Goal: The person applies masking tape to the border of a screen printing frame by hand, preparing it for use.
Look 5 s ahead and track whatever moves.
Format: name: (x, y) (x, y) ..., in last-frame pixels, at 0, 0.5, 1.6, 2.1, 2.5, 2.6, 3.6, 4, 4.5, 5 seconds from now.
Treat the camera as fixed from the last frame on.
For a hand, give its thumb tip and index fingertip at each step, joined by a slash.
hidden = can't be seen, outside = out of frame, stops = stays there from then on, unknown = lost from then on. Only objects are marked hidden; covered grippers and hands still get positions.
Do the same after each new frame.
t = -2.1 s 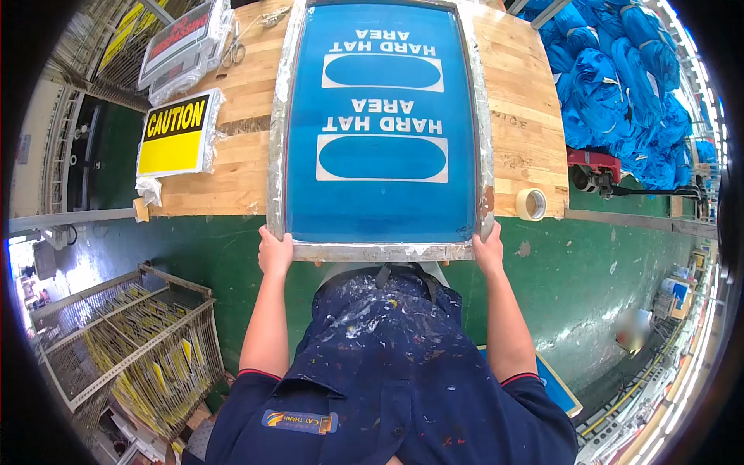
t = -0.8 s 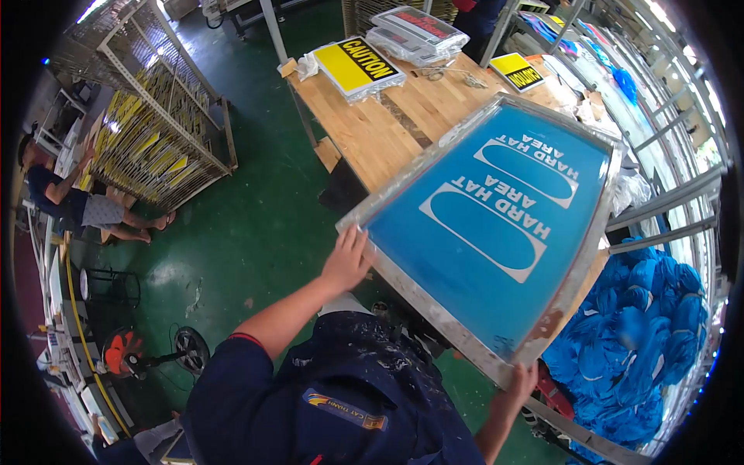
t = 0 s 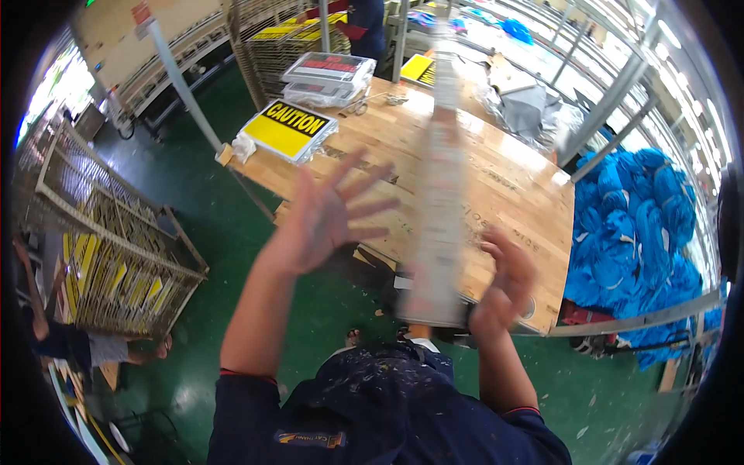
blue HARD HAT AREA screen printing frame: (439, 186) (379, 160) (440, 230) hidden hidden hidden (427, 225) stops
thick yellow masking tape roll: hidden hidden hidden hidden hidden hidden hidden (486, 461) (494, 394) (540, 271)
left hand: (297, 155)/(368, 152) (286, 170)/(295, 154) (405, 272)/(404, 270) (472, 370)/(487, 360) (484, 437)/(490, 435) (497, 430)/(499, 426) outside (418, 452)/(415, 444) (377, 394)/(375, 390) (420, 348)/(421, 354)
right hand: (496, 294)/(506, 240) (436, 299)/(420, 307) (461, 350)/(464, 355) (431, 452)/(427, 449) outside outside unknown

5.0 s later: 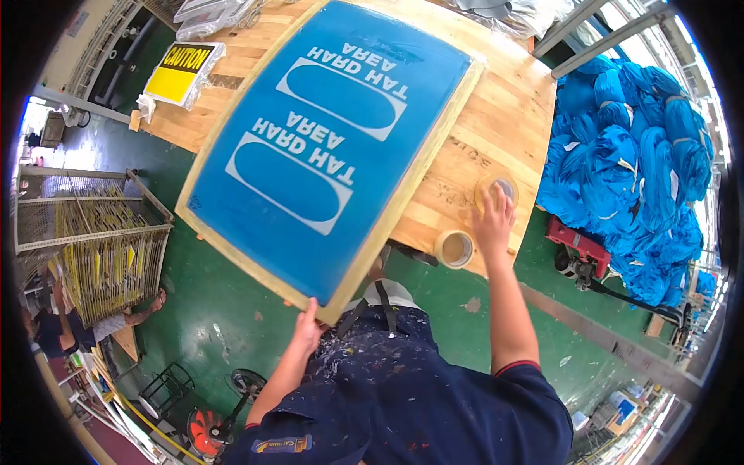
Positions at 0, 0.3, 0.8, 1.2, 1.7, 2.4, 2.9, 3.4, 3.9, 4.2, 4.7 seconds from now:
blue HARD HAT AREA screen printing frame: (316, 139) (301, 134) (306, 135) (303, 132) (302, 115) (303, 56) (292, 61) (288, 70) (317, 89) (338, 115) (362, 144)
thick yellow masking tape roll: (496, 193) (497, 200) (497, 200) (497, 200) (497, 200) (497, 200) (499, 189) (512, 148) (423, 304) (405, 317) (416, 316)
thin beige tape roll: (455, 249) (455, 236) (522, 122) (534, 94) stops
left hand: (310, 298)/(323, 300) (276, 290)/(286, 296) (270, 287)/(274, 289) (247, 299)/(258, 306) (131, 233)/(147, 235) (97, 115)/(112, 103) (70, 124)/(81, 110) (60, 154)/(72, 140) (118, 142)/(132, 128) (151, 153)/(169, 137) (201, 170)/(217, 170)
right hand: (472, 213)/(478, 192) (432, 254)/(439, 230) (486, 111)/(501, 94) (450, 97)/(438, 97) (495, 154)/(487, 138) (401, 169)/(404, 154) (502, 209)/(512, 198) (522, 148)/(531, 143) (448, 256)/(441, 262) (443, 285)/(418, 285) (453, 295)/(434, 294)

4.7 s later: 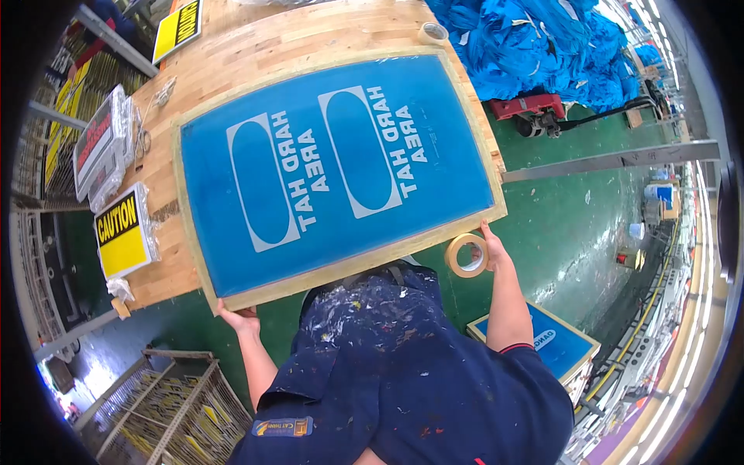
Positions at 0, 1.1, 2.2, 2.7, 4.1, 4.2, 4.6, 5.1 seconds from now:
thick yellow masking tape roll: (467, 256) (430, 222) (458, 211) (441, 212) (424, 217) (423, 215) (416, 216) (414, 215)
left hand: (216, 298)/(227, 286) (440, 250)/(431, 234) (506, 244)/(479, 203) (499, 242)/(473, 199) (484, 245)/(455, 203) (482, 244)/(456, 202) (477, 242)/(463, 202) (468, 237)/(449, 204)
right hand: (484, 218)/(470, 229) (453, 269)/(437, 238) (514, 236)/(496, 205) (504, 239)/(517, 205) (493, 232)/(503, 208) (496, 223)/(505, 206) (494, 211)/(498, 201) (489, 216)/(495, 203)

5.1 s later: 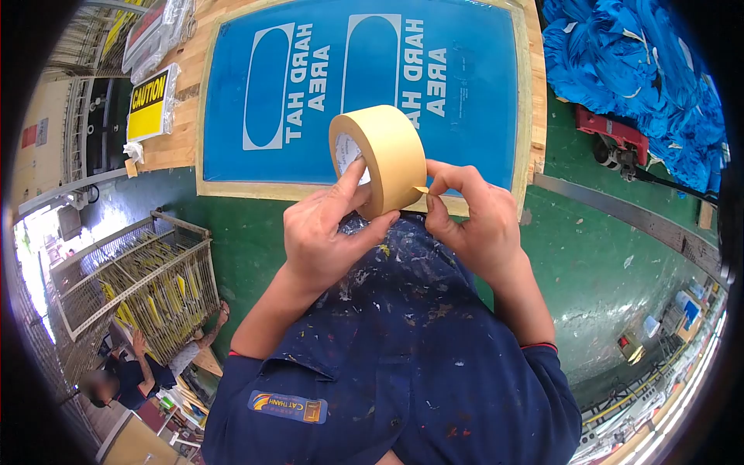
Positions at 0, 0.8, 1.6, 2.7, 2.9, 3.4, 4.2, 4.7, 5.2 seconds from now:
thick yellow masking tape roll: (377, 162) (397, 181) (453, 235) (532, 224) (531, 231) (525, 224) stops
left hand: (390, 211)/(362, 151) (389, 195)/(367, 144) (309, 183)/(311, 183) (186, 174)/(189, 174) (190, 170)/(193, 171) (191, 172)/(192, 172) (192, 173)/(195, 173) (192, 172)/(195, 173) (192, 176)/(183, 175)
right hand: (430, 196)/(439, 181) (406, 220)/(417, 175) (439, 250)/(442, 206) (513, 216)/(519, 194) (513, 218)/(520, 194) (508, 218)/(519, 197) stops

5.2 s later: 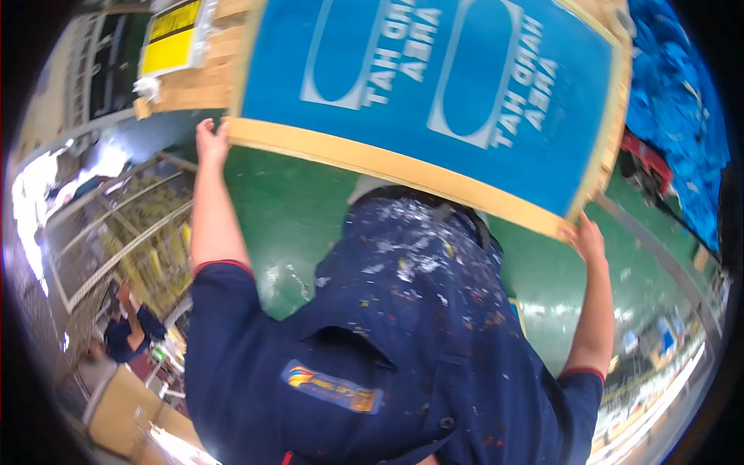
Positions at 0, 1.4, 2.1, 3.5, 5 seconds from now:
thick yellow masking tape roll: (573, 236) (572, 251) (503, 289) (496, 252) (578, 219)
left hand: (223, 124)/(211, 122) (551, 231)/(575, 224) (249, 147)/(243, 157) (408, 171)/(403, 172) (223, 108)/(222, 111)
right hand: (562, 231)/(578, 211) (573, 237)/(571, 238) (517, 281)/(513, 280) (483, 262)/(496, 200) (560, 218)/(583, 217)

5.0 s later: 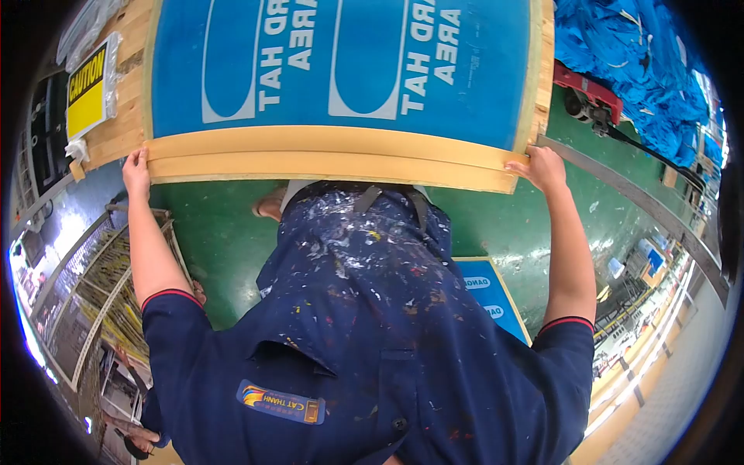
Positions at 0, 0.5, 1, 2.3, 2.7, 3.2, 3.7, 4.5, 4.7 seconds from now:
thick yellow masking tape roll: (525, 165) (523, 165) (529, 165) (507, 232) (481, 234) (510, 220) (529, 225) (476, 100) (433, 50)
left hand: (144, 146)/(145, 150) (144, 148)/(137, 151) (156, 130)/(140, 133) (510, 216)/(527, 195) (399, 153)/(416, 123) (305, 117)/(276, 89) (497, 202)/(515, 178) (468, 77)/(457, 77) (400, 22)/(393, 28)
right hand: (505, 168)/(531, 161) (502, 166)/(530, 162) (503, 167)/(532, 164) (521, 217)/(515, 216) (490, 217)/(486, 217) (511, 200)/(509, 202) (540, 210)/(538, 206) (476, 80)/(471, 58) (428, 49)/outside

